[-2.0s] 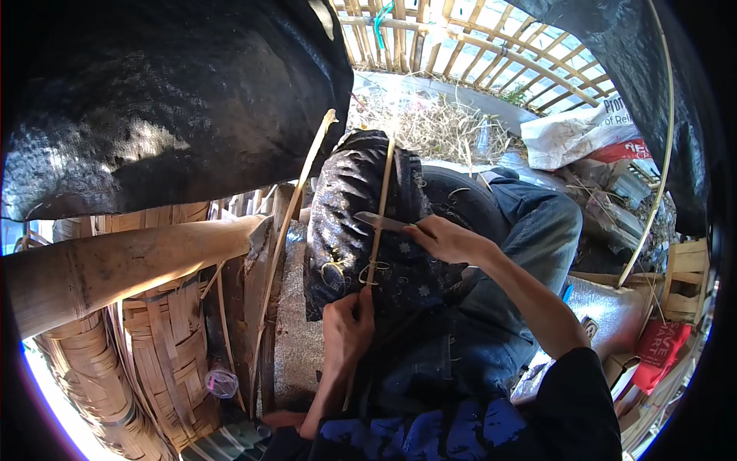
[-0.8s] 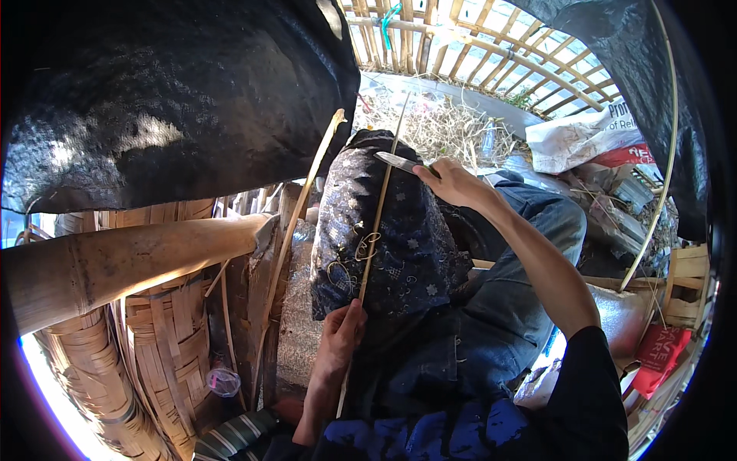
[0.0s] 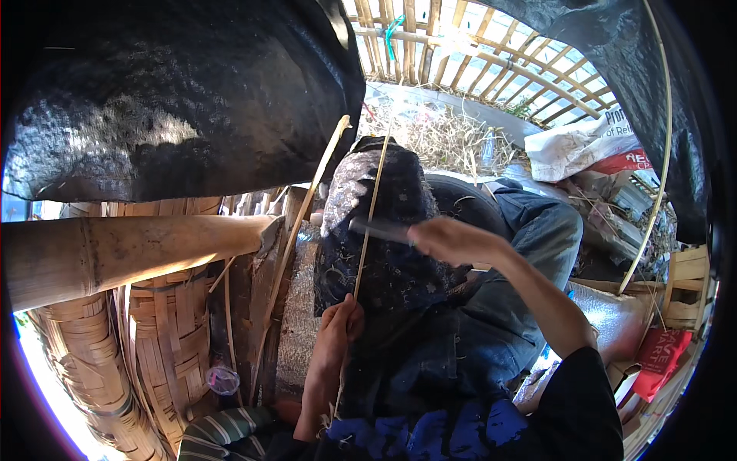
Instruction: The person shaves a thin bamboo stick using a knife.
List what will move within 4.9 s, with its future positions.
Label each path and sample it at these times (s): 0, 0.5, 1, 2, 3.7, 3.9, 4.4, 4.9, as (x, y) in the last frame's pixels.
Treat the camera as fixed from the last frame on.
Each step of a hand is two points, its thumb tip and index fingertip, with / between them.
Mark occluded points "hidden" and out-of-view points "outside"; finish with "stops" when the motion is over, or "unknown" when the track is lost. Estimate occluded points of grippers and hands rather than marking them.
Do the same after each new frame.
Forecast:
thin bamboo stick: (367, 234) (382, 241) (382, 244) (380, 236) (399, 230) (389, 223) (392, 232) (393, 231)
green-handled knife: (396, 234) (421, 186) (411, 248) (419, 174) (427, 202) (417, 244) (409, 192) (411, 233)
left hand: (349, 294)/(353, 323) (370, 294)/(372, 320) (370, 295)/(370, 319) (371, 298)/(370, 321) (383, 303)/(375, 322) (375, 300)/(369, 320) (382, 300)/(374, 319) (385, 302)/(378, 319)
right hand: (413, 230)/(427, 256) (427, 190)/(439, 201) (424, 250)/(438, 255) (426, 177)/(437, 184) (437, 203)/(453, 224) (428, 242)/(438, 260) (418, 195)/(432, 207) (418, 235)/(432, 252)

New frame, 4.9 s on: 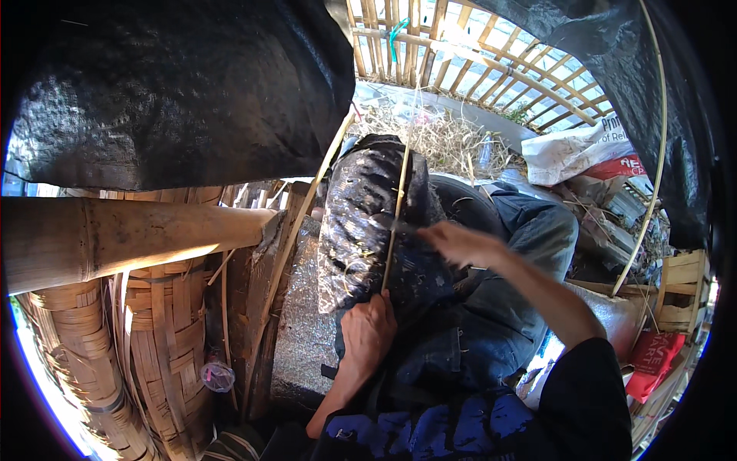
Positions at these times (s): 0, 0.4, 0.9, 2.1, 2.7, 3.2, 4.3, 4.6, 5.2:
thin bamboo stick: (395, 226) (396, 222) (396, 226) (396, 228) (374, 209) (379, 211) (375, 237) (391, 243) (391, 243)
green-handled knife: (412, 229) (421, 182) (409, 191) (418, 201) (416, 191) (405, 186) (406, 192) (412, 199) (401, 260)
left hand: (386, 296)/(379, 314) (383, 295)/(376, 313) (385, 298)/(378, 317) (386, 296)/(378, 315) (364, 279)/(359, 300) (372, 276)/(366, 296) (355, 287)/(367, 307) (369, 292)/(368, 317) (371, 290)/(372, 313)
right hand: (419, 231)/(432, 249) (429, 189)/(438, 202) (418, 195)/(431, 208) (422, 210)/(438, 224) (427, 196)/(438, 213) (412, 196)/(425, 205) (420, 198)/(431, 202) (418, 205)/(435, 220) (415, 259)/(431, 276)

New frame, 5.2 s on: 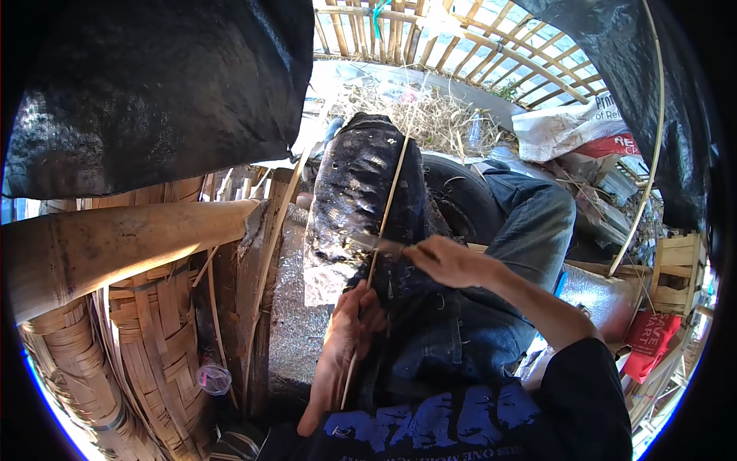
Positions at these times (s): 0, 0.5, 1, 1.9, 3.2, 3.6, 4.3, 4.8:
thin bamboo stick: (382, 230) (375, 221) (369, 220) (373, 225) (365, 210) (369, 214) (379, 209) (378, 209)
green-handled knife: (394, 248) (402, 174) (397, 169) (403, 226) (395, 220) (402, 154) (407, 185) (401, 203)
left hand: (364, 282)/(366, 307) (359, 283)/(364, 307) (355, 275)/(360, 305) (364, 278)/(368, 308) (354, 263)/(363, 294) (361, 283)/(363, 314) (369, 284)/(369, 309) (369, 279)/(365, 294)
right hand: (409, 246)/(425, 262) (408, 178)/(424, 197) (402, 173)/(420, 192) (413, 231)/(437, 244) (404, 223)/(417, 236) (409, 158)/(423, 172) (420, 191)/(439, 212) (411, 207)/(424, 220)

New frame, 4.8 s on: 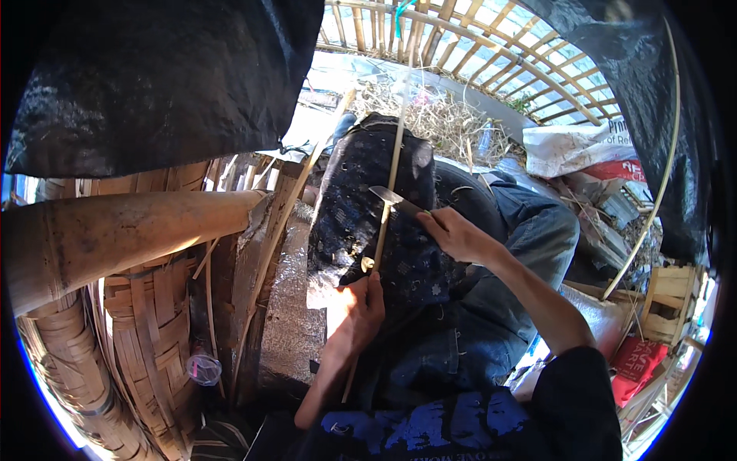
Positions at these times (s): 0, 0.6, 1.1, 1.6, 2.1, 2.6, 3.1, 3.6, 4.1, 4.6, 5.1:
thin bamboo stick: (387, 212) (391, 213) (396, 214) (384, 210) (386, 220) (387, 218) (390, 216) (392, 218) (372, 202) (375, 210) (379, 208)
green-handled knife: (411, 209) (425, 157) (415, 229) (404, 187) (409, 225) (412, 212) (416, 203) (409, 226) (413, 208) (399, 206) (400, 187)
left hand: (372, 282)/(366, 297) (376, 285)/(365, 289) (378, 286)/(367, 291) (369, 278)/(366, 304) (368, 294)/(367, 314) (374, 281)/(364, 304) (375, 283)/(366, 306) (378, 283)/(370, 303) (359, 272)/(362, 304) (360, 266)/(360, 304) (365, 265)/(360, 303)
right hand: (421, 214)/(432, 228) (434, 163)/(445, 175) (425, 229)/(441, 250) (415, 192)/(428, 209) (418, 231)/(435, 249) (419, 218)/(435, 236) (427, 212)/(442, 231) (417, 231)/(428, 250) (426, 214)/(438, 240) (406, 215)/(425, 232) (414, 191)/(429, 213)

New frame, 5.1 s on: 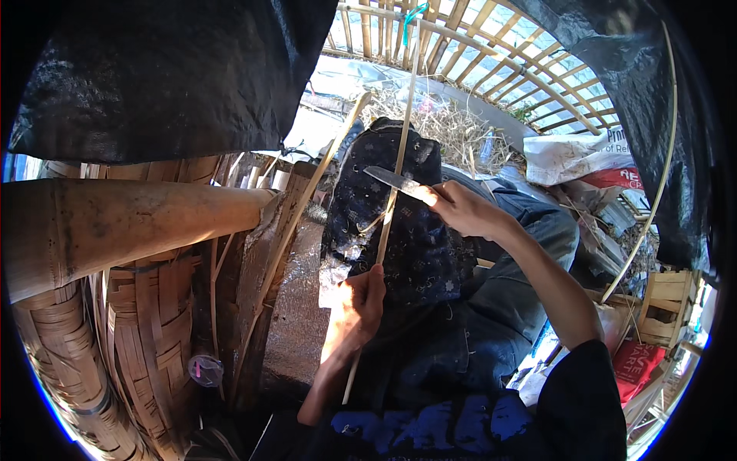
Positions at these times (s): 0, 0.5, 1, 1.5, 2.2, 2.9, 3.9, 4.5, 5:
thin bamboo stick: (391, 207) (387, 207) (390, 206) (399, 210) (397, 209) (400, 206) (383, 215) (388, 225) (388, 215)
green-handled knife: (411, 188) (402, 234) (405, 211) (419, 191) (418, 236) (439, 197) (482, 176) (419, 208) (482, 144)
left hand: (377, 263)/(371, 301) (375, 253)/(375, 288) (379, 260)/(372, 296) (380, 277)/(381, 286) (386, 264)/(383, 286) (386, 274)/(380, 295) (356, 312)/(345, 332) (360, 303)/(350, 332) (356, 304)/(342, 324)
right hand: (425, 192)/(438, 214) (413, 242)/(420, 261) (415, 219)/(432, 236) (432, 197)/(445, 207) (445, 249)/(456, 254) (447, 203)/(456, 208) (484, 175)/(475, 187) (431, 222)/(445, 222) (461, 157)/(469, 158)

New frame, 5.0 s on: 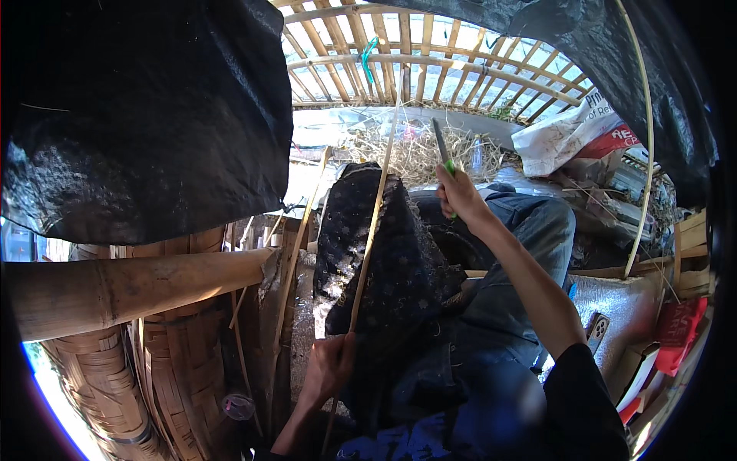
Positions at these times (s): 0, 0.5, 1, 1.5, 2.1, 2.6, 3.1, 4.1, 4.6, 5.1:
thin bamboo stick: (368, 251) (391, 239) (389, 258) (387, 267) (366, 254) (367, 261) (369, 263) (375, 268) (373, 260) (376, 261)
green-handled knife: (447, 161) (448, 125) (410, 199) (410, 263) (389, 249) (390, 250) (388, 255) (400, 197) (398, 250) (402, 249)
left hand: (352, 334)/(345, 353) (357, 320)/(347, 335) (374, 314)/(374, 345) (378, 320)/(375, 348) (360, 314)/(363, 345) (359, 311)/(373, 319) (364, 314)/(375, 340) (369, 348)/(369, 360) (365, 314)/(375, 330) (368, 316)/(375, 339)
right hand: (428, 180)/(440, 179) (424, 139)/(427, 144) (397, 225)/(401, 234) (418, 271)/(435, 270) (397, 259)/(418, 255) (399, 258)/(421, 257) (394, 264)/(419, 266) (402, 204)/(415, 210) (406, 260)/(424, 262) (411, 258)/(429, 260)

